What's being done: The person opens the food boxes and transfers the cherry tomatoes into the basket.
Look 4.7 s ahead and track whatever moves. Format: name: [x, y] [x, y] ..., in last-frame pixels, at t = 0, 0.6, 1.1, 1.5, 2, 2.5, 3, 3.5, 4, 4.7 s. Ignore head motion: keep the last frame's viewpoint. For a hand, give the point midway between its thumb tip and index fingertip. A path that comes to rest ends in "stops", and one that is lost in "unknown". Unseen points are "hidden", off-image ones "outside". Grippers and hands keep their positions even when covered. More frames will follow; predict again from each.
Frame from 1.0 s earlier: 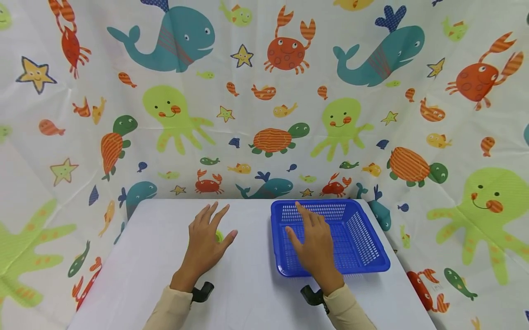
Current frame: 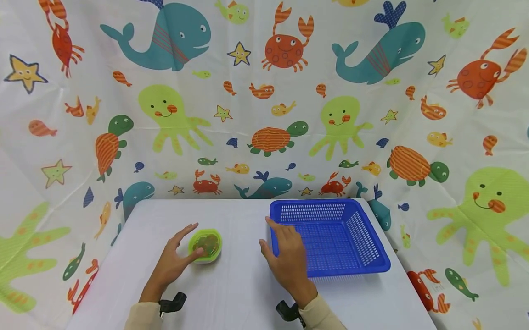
left hand: [194, 238] [183, 239] [182, 241] [184, 243] stops
right hand: [258, 231] [240, 239] [228, 245] [221, 250] [213, 255] [207, 259] [204, 261] [205, 260] stops

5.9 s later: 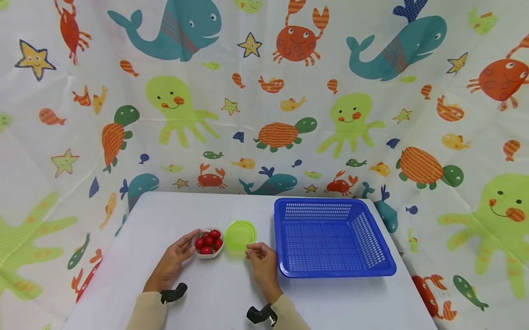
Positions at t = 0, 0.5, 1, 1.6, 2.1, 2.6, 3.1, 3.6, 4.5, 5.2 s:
green plastic lid: [240, 236] [245, 241] stops
right hand: [242, 250] [247, 253] [247, 257] [245, 254] [229, 244] [212, 239] [204, 237] [202, 239] stops

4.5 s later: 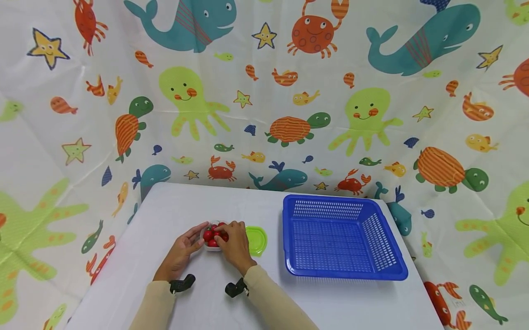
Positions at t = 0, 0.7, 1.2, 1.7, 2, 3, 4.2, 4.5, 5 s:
red cherry tomato: [217, 232] [217, 232] [217, 232] [217, 232] [217, 232] [218, 232] [219, 232] [221, 230] [227, 225]
right hand: [209, 234] [208, 233] [209, 234] [208, 234] [209, 235] [208, 235] [211, 233] [214, 231] [219, 225]

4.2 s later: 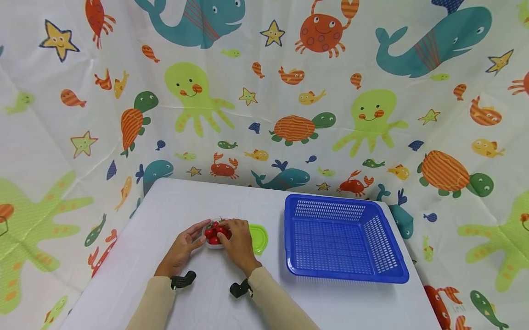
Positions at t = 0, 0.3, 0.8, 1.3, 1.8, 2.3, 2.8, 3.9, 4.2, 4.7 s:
red cherry tomato: [221, 229] [223, 228] [229, 223] [238, 217] [250, 215] [266, 214] [282, 212] [310, 217] [309, 216] [306, 216]
right hand: [213, 230] [216, 228] [222, 222] [231, 217] [244, 214] [260, 213] [277, 212] [305, 217] [304, 216] [300, 216]

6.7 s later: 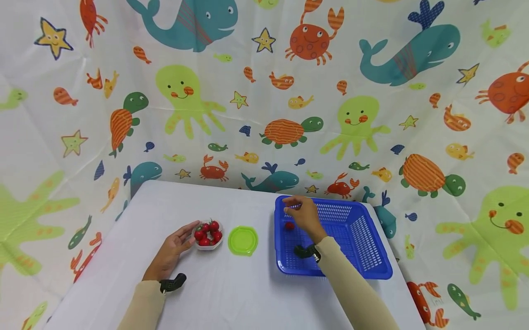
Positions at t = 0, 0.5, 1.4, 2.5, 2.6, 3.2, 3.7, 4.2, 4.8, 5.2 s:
red cherry tomato: [199, 235] [199, 235] [199, 235] [199, 235] [199, 235] [200, 237] [198, 234] [199, 234] [209, 228] [218, 220]
right hand: [279, 206] [248, 207] [214, 226] [199, 235] [199, 235] [194, 236] [190, 236] [191, 235] [203, 226] [212, 220]

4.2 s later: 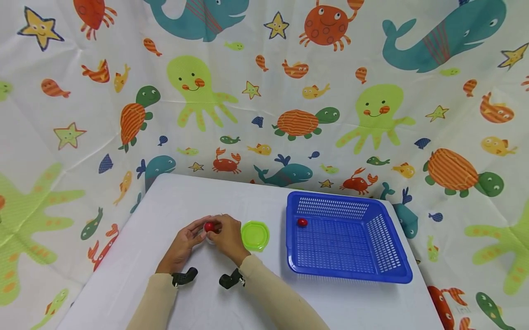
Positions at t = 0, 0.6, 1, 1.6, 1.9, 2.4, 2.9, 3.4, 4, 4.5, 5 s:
red cherry tomato: [209, 226] [219, 221] [227, 214] [251, 202] [262, 200] [285, 201] [301, 210] [305, 218] [304, 227] [303, 230] [299, 232]
right hand: [201, 227] [212, 219] [221, 213] [245, 201] [257, 200] [279, 202] [295, 209] [300, 219] [300, 228] [298, 230] [299, 224]

